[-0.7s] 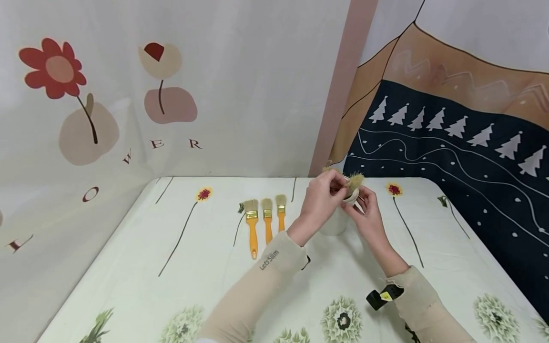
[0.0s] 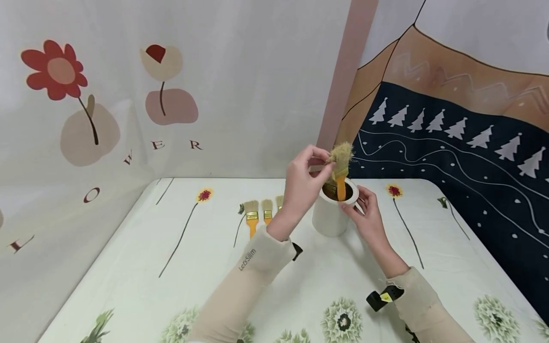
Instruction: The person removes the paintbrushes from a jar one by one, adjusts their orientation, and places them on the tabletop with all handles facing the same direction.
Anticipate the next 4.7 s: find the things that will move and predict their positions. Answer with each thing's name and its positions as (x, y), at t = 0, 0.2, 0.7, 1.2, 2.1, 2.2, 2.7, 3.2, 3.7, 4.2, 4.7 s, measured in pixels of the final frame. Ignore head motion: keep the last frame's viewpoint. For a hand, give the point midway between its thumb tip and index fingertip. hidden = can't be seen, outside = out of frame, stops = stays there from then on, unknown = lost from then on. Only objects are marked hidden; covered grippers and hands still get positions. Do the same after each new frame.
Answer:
wide orange-handled paintbrush: (341, 172) (333, 168) (302, 167) (270, 180) (238, 208) (237, 211) (235, 221) (234, 227) stops
left hand: (325, 162) (312, 155) (276, 148) (240, 155) (216, 181) (215, 184) (216, 196) (217, 205) (222, 189) (253, 175) (291, 169)

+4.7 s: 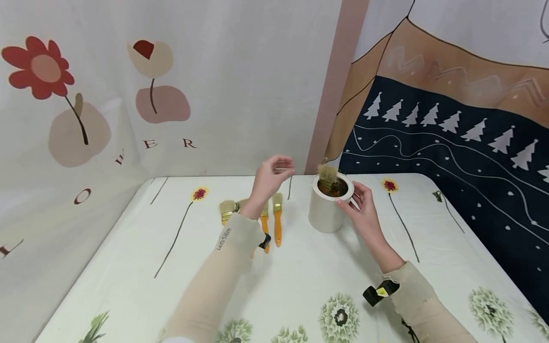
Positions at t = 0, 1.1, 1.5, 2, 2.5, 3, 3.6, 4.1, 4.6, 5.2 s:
wide orange-handled paintbrush: (328, 180) (325, 179) (307, 159) (239, 174) (206, 208) (208, 225) (210, 227) stops
left hand: (286, 166) (312, 160) (284, 135) (215, 148) (186, 177) (191, 198) (197, 202) (199, 191) (244, 174) (317, 172)

